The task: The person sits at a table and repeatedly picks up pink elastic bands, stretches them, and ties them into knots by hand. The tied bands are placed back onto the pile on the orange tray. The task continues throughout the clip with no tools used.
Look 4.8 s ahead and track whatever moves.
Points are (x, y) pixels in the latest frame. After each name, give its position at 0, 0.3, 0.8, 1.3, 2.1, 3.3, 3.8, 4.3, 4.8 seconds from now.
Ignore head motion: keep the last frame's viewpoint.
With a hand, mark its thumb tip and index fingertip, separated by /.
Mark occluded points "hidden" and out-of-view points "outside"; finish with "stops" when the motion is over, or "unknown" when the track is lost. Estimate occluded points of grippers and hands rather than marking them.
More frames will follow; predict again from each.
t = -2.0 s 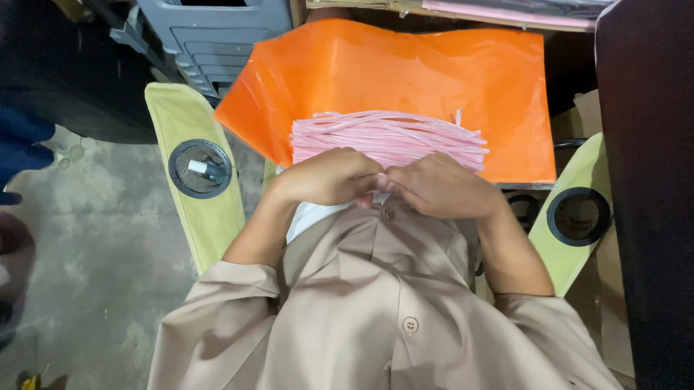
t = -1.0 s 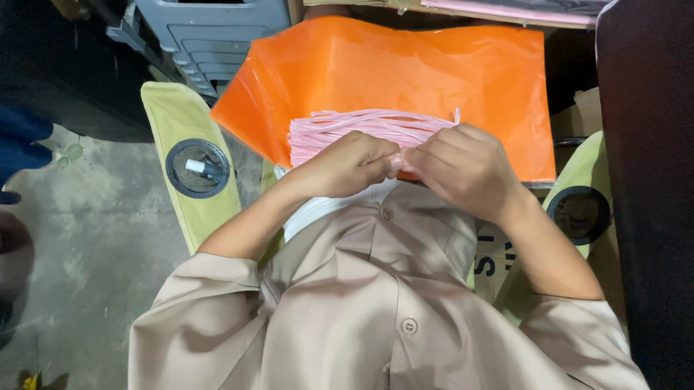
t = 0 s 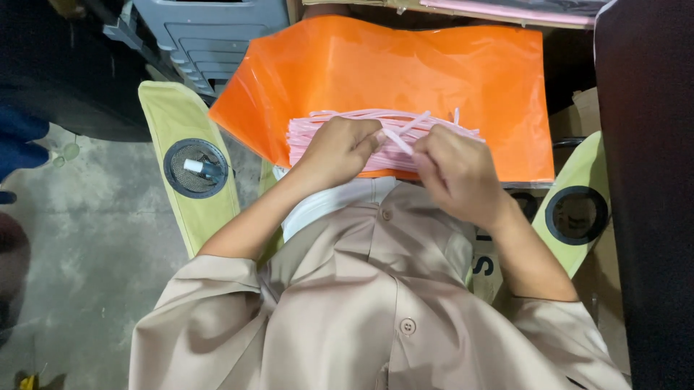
pink pipe-cleaner petal with a stem: (388, 134) (400, 137) (400, 115) (421, 154) (427, 126) (410, 114) (410, 133) (417, 152) (415, 169)
left hand: (375, 141)/(377, 151) (391, 137)/(392, 155) (391, 112)/(395, 128) (400, 164)/(396, 167) (417, 127)/(415, 146) (401, 120)/(402, 114) (408, 140)/(410, 127) (420, 150)/(426, 171) (420, 149)/(433, 169)
right hand: (414, 153)/(415, 157) (405, 151)/(407, 154) (420, 131)/(420, 144) (432, 136)/(447, 144) (429, 124)/(425, 127) (416, 114)/(420, 110) (423, 129)/(425, 136) (427, 143)/(421, 150) (429, 151)/(424, 162)

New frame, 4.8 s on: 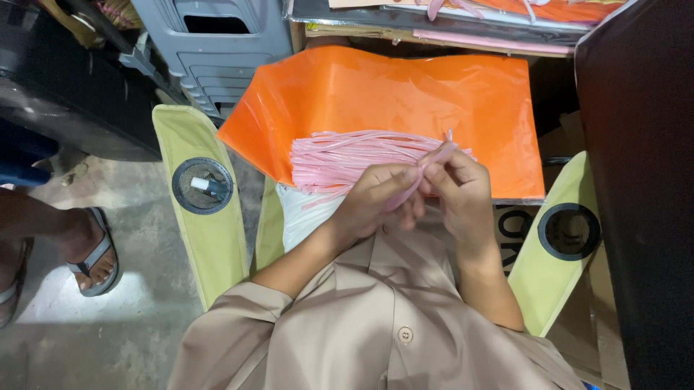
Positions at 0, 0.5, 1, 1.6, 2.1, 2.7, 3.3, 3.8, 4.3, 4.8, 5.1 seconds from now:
pink pipe-cleaner petal with a stem: (411, 185) (387, 150) (397, 167) (393, 180) (396, 193) (379, 212) (382, 203) (394, 185) (393, 178) (390, 191) (388, 176)
left hand: (415, 167)/(428, 185) (383, 150)/(384, 155) (393, 167)/(396, 163) (388, 180)/(381, 180) (397, 190)/(385, 197) (403, 208)/(372, 217) (408, 188)/(425, 205) (404, 172)/(422, 172) (389, 185)/(383, 204) (374, 197)/(373, 215) (371, 182)/(369, 202)
right hand: (423, 169)/(419, 179) (411, 170)/(414, 169) (391, 180)/(400, 191) (386, 189)/(390, 196) (394, 201)/(391, 201) (368, 219)/(371, 225) (372, 221)/(368, 230) (380, 202)/(375, 220) (403, 182)/(408, 184) (411, 185)/(402, 197) (405, 182)/(406, 162)

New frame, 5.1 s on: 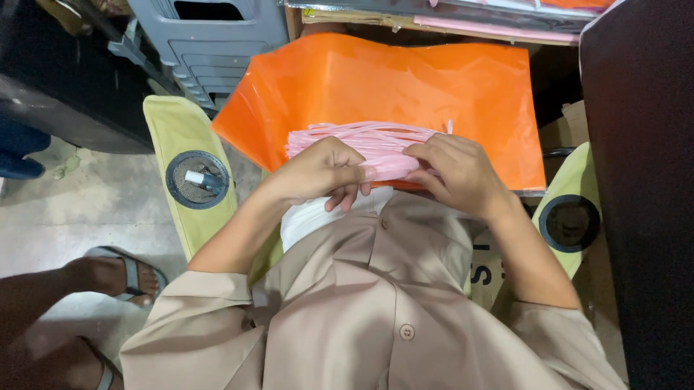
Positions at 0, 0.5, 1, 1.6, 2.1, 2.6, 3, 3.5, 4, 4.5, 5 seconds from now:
pink pipe-cleaner petal with a stem: (388, 167) (387, 165) (394, 161) (405, 173) (418, 179) (420, 190) (400, 172) (416, 172) (413, 166) (393, 148) (394, 142)
left hand: (371, 174)/(368, 194) (371, 173)/(367, 193) (370, 169)/(373, 187) (386, 180)/(385, 203) (392, 187)/(426, 166) (393, 193)/(429, 181) (379, 184)/(405, 181) (407, 197)/(407, 215) (412, 179)/(410, 206) (399, 156)/(407, 178) (394, 160)/(407, 178)
right hand: (406, 173)/(407, 152) (410, 164)/(422, 169) (418, 162)/(413, 152) (437, 158)/(428, 173) (452, 160)/(444, 171) (447, 165)/(442, 177) (430, 152)/(403, 159) (413, 165)/(395, 145) (397, 175)/(399, 124) (391, 146)/(383, 114) (395, 129)/(401, 99)

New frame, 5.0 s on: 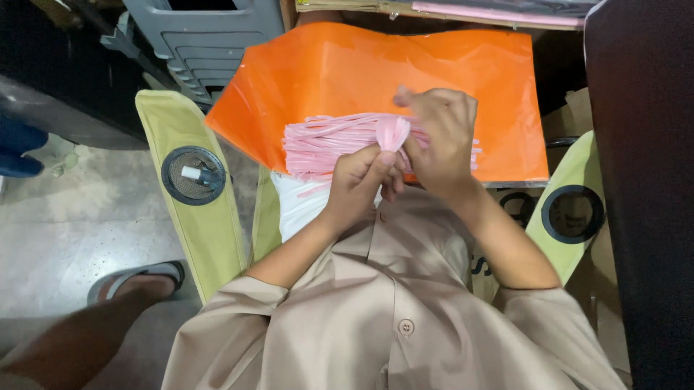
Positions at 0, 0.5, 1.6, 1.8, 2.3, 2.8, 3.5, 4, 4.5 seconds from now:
pink pipe-cleaner petal with a stem: (391, 134) (397, 142) (384, 152) (375, 152) (369, 168) (373, 165) (362, 161) (367, 179) (368, 176)
left hand: (392, 153)/(405, 172) (398, 151)/(391, 142) (383, 152)/(383, 157) (369, 149)/(371, 157) (359, 142)/(350, 170) (353, 142)/(353, 171) (356, 153)/(366, 172) (365, 159)/(364, 180) (358, 151)/(360, 175)
right hand: (393, 121)/(398, 90) (401, 147)/(396, 151) (389, 166)/(393, 165) (377, 177)/(378, 160) (382, 174)/(375, 175) (388, 161)/(378, 162) (391, 160)/(385, 163) (375, 183)/(371, 184) (377, 179)/(372, 184)

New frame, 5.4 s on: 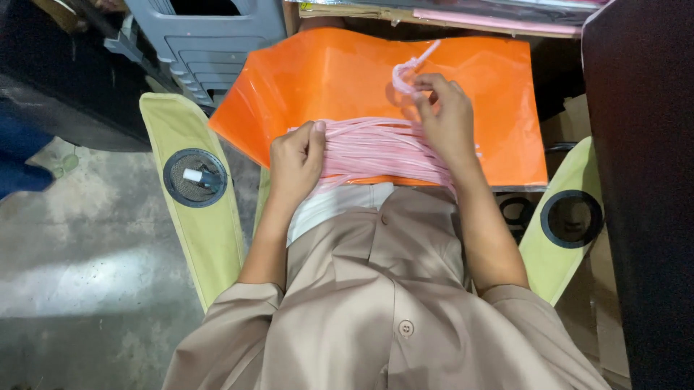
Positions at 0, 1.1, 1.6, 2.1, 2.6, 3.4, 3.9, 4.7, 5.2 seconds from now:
pink pipe-cleaner petal with a stem: (406, 76) (387, 64) stops
small bunch of pink pipe cleaners: hidden (366, 111) (370, 109) (357, 131) (346, 135) (262, 134) (371, 166) (383, 168) (367, 200)
left hand: (318, 123)/(315, 155) (275, 115)/(286, 146) (316, 129)/(297, 97) (311, 131)/(323, 110) (278, 127)/(300, 125) (163, 127)/(182, 115) (356, 160)/(367, 160) (376, 161)/(384, 175) (384, 162)/(393, 178)
right hand: (415, 99)/(414, 84) (366, 107)/(362, 103) (382, 111)/(370, 99) (367, 129)/(351, 124) (368, 137)/(362, 141) (417, 142)/(417, 154) (401, 174)/(401, 194) (399, 168)/(403, 148) (392, 161)/(395, 163)

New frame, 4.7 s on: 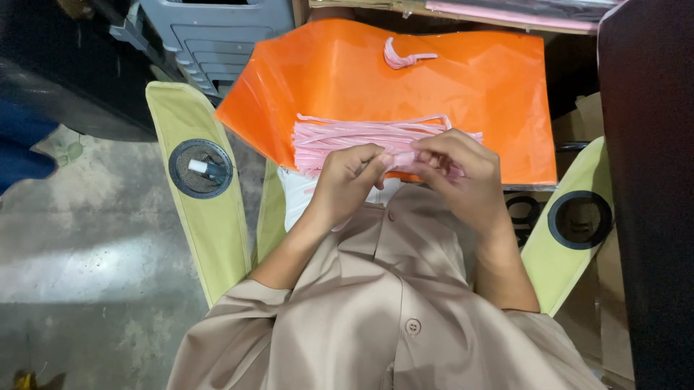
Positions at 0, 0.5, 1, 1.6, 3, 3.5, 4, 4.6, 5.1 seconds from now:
small bunch of pink pipe cleaners: (393, 165) (376, 197) (368, 205) (375, 218) (348, 157) (340, 161) (344, 168) (330, 185) (333, 165)
left hand: (385, 157)/(393, 171) (393, 159)/(402, 175) (402, 176)/(399, 197) (415, 194)/(416, 207) (323, 108)/(354, 101) (303, 101)/(319, 108) (319, 123)/(339, 132) (272, 130)/(294, 140) (267, 119)/(294, 121)
right hand: (409, 165)/(414, 144) (403, 157)/(406, 159) (402, 172)/(405, 175) (404, 179)/(405, 174) (357, 201)/(364, 166) (357, 202)/(361, 188) (347, 181)/(357, 189) (364, 194)/(370, 227) (367, 187)/(369, 209)

